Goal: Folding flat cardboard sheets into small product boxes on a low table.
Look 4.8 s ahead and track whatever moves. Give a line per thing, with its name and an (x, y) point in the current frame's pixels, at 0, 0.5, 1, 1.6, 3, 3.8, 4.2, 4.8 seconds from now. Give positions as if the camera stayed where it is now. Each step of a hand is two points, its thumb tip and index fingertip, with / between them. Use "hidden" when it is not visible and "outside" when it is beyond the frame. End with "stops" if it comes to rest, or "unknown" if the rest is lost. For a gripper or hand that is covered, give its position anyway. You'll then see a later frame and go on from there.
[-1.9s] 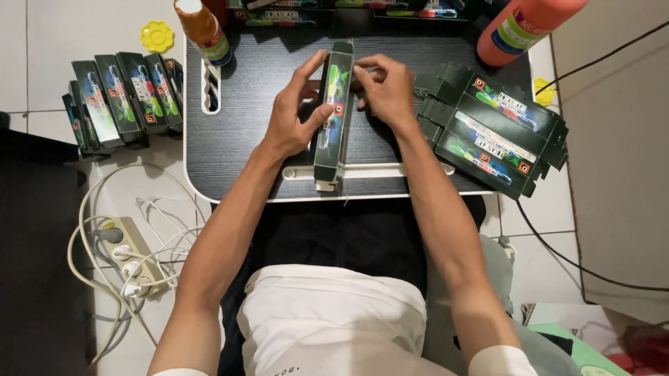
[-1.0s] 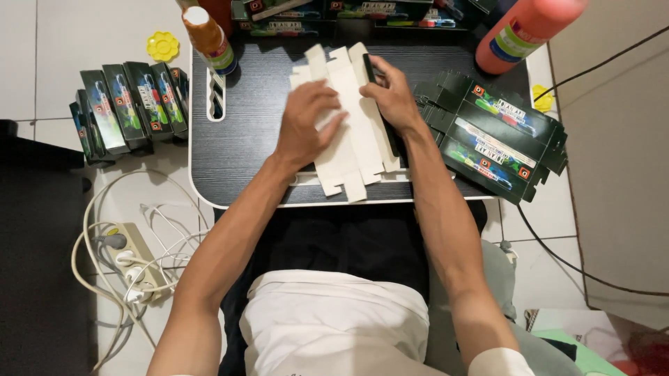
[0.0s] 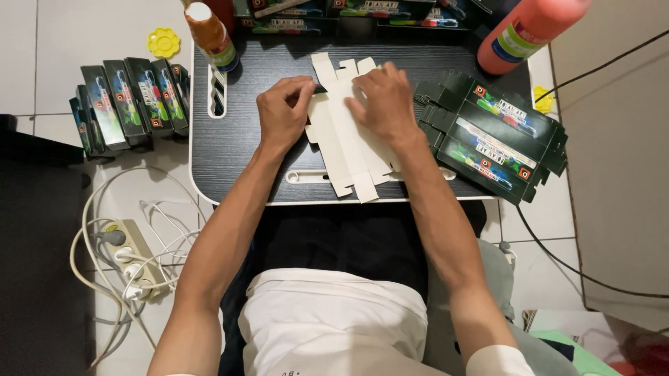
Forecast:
left hand: (312, 87)/(313, 83) (318, 100)/(316, 100) (319, 102)/(317, 102) (318, 99)/(315, 98) (317, 94)/(311, 96) (301, 91)/(290, 64) (300, 91)/(310, 79) (309, 98)/(308, 102)
right hand: (348, 97)/(354, 81) (342, 98)/(335, 89) (324, 107)/(316, 89) (323, 104)/(312, 88) (324, 102)/(326, 83) (338, 99)/(344, 81) (342, 104)/(326, 96) (321, 111)/(314, 99)

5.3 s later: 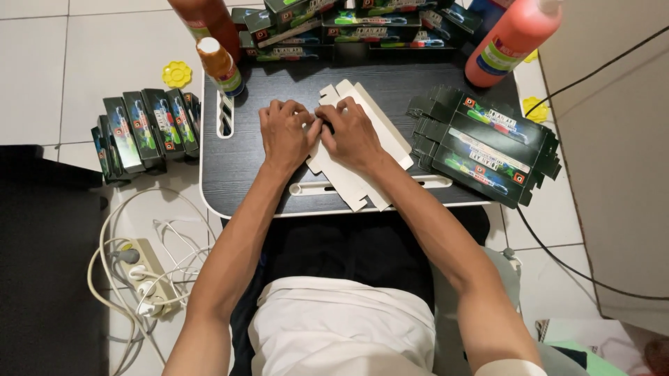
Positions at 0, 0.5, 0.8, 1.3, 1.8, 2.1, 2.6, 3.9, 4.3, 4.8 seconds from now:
left hand: (318, 120)/(312, 124) (313, 118)/(310, 126) (318, 116)/(311, 126) (335, 137)/(325, 107) (306, 111)/(307, 91) (300, 107)/(301, 86) (313, 118)/(310, 106) (319, 122)/(320, 120) stops
right hand: (325, 125)/(319, 113) (323, 130)/(317, 117) (330, 120)/(325, 112) (345, 109)/(341, 102) (342, 118)/(343, 108) (347, 112)/(348, 105) (341, 118)/(344, 113) (339, 121)/(325, 99) stops

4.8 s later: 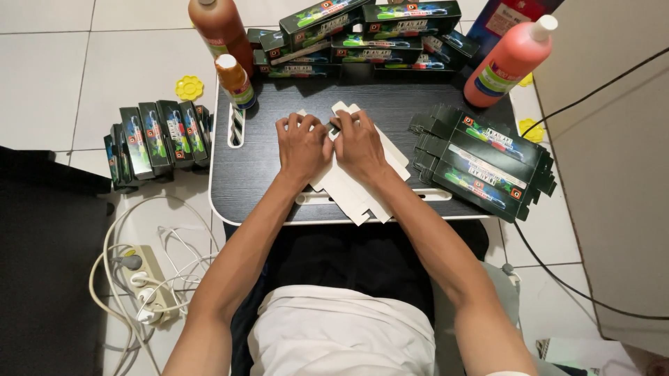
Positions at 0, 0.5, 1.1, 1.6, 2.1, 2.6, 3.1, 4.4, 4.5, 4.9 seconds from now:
dark green printed cardboard box blank with white inside: (351, 164) (350, 171) (347, 169) (347, 175) (347, 175) (347, 175) (347, 173) (347, 186) (342, 169) (348, 106)
left hand: (326, 137)/(325, 134) (324, 130)/(322, 126) (315, 130)/(314, 104) (322, 133)/(327, 126) (324, 135)/(329, 131) (323, 136)/(327, 135) (328, 135)/(329, 133) (334, 127)/(330, 113) (329, 123)/(317, 107) (307, 112)/(278, 96)
right hand: (344, 132)/(334, 115) (347, 127)/(348, 109) (357, 125)/(357, 109) (346, 130)/(347, 118) (340, 137)/(327, 124) (337, 134)/(330, 123) (338, 134)/(333, 119) (345, 137)/(346, 118) (358, 122)/(361, 106) (392, 103)/(403, 100)

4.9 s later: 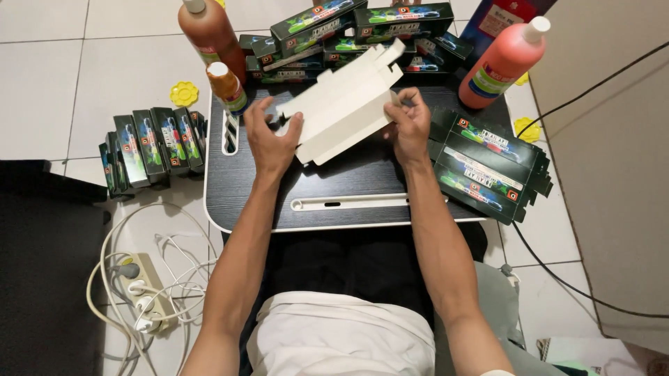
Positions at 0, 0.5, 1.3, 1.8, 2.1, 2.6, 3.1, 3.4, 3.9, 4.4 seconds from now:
dark green printed cardboard box blank with white inside: (343, 107) (335, 112) (339, 174) (341, 183) (338, 182) (338, 180) (339, 178) (338, 178) (336, 175) (336, 173)
left hand: (302, 114)/(272, 98) (292, 115)/(270, 97) (329, 122)/(322, 91) (339, 131)/(340, 121) (333, 137)/(336, 136) (337, 144)/(338, 138) (338, 140)/(336, 140) (338, 141)/(336, 138) (337, 138)/(334, 137) (329, 133)/(318, 108)
right hand: (387, 103)/(398, 100) (449, 96)/(378, 90) (347, 145)/(351, 137) (354, 135)/(350, 128) (357, 135)/(349, 132) (351, 143)/(350, 135) (348, 142)/(347, 133) (346, 141)/(348, 130) (344, 135)/(353, 126) (335, 142)/(342, 137)

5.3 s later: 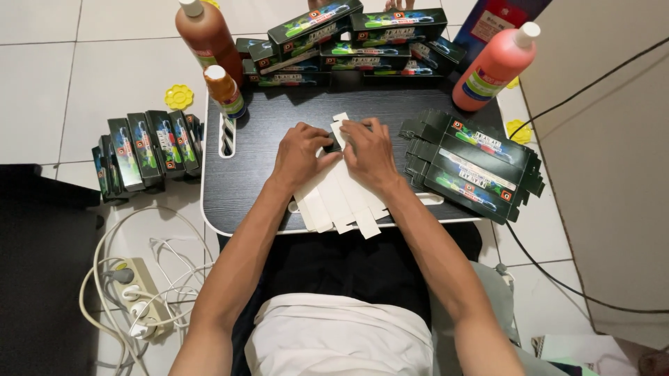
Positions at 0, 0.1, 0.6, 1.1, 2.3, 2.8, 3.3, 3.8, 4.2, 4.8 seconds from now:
left hand: (338, 154)/(330, 143) (339, 156)/(329, 142) (336, 151)/(324, 145) (336, 157)/(321, 148) (317, 147)/(319, 133) (329, 150)/(324, 146) (325, 146)/(320, 147) (324, 147)/(316, 146) (319, 135)/(306, 132) (315, 133)/(306, 122)
right hand: (347, 140)/(340, 130) (345, 144)/(332, 133) (348, 147)/(331, 133) (347, 150)/(333, 136) (336, 152)/(341, 141) (331, 155)/(325, 140) (333, 148)/(325, 139) (334, 150)/(322, 139) (336, 149)/(329, 137) (322, 153)/(327, 142)

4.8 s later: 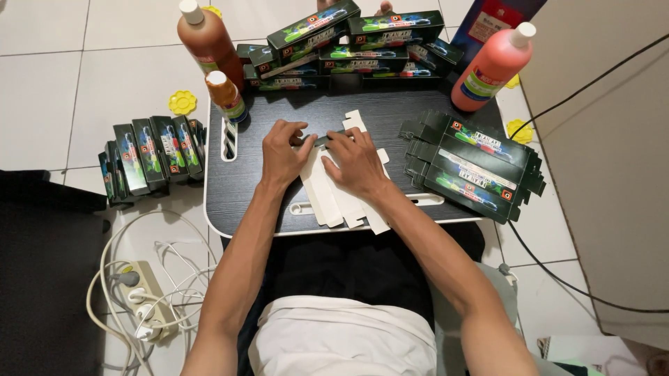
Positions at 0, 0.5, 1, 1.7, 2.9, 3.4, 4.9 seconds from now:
dark green printed cardboard box blank with white inside: (343, 176) (343, 175) (343, 174) (343, 174) (350, 174) (334, 161) (335, 174)
left hand: (314, 135)/(305, 125) (305, 149)/(299, 138) (304, 146)/(299, 138) (302, 147)/(300, 139) (306, 132)/(308, 114) (272, 123)/(289, 120) (310, 146)/(295, 111)
right hand: (322, 155)/(326, 144) (324, 153)/(328, 145) (326, 155)/(312, 144) (327, 159)/(306, 143) (316, 144)/(317, 124) (359, 129)/(349, 107) (354, 138)/(356, 112)

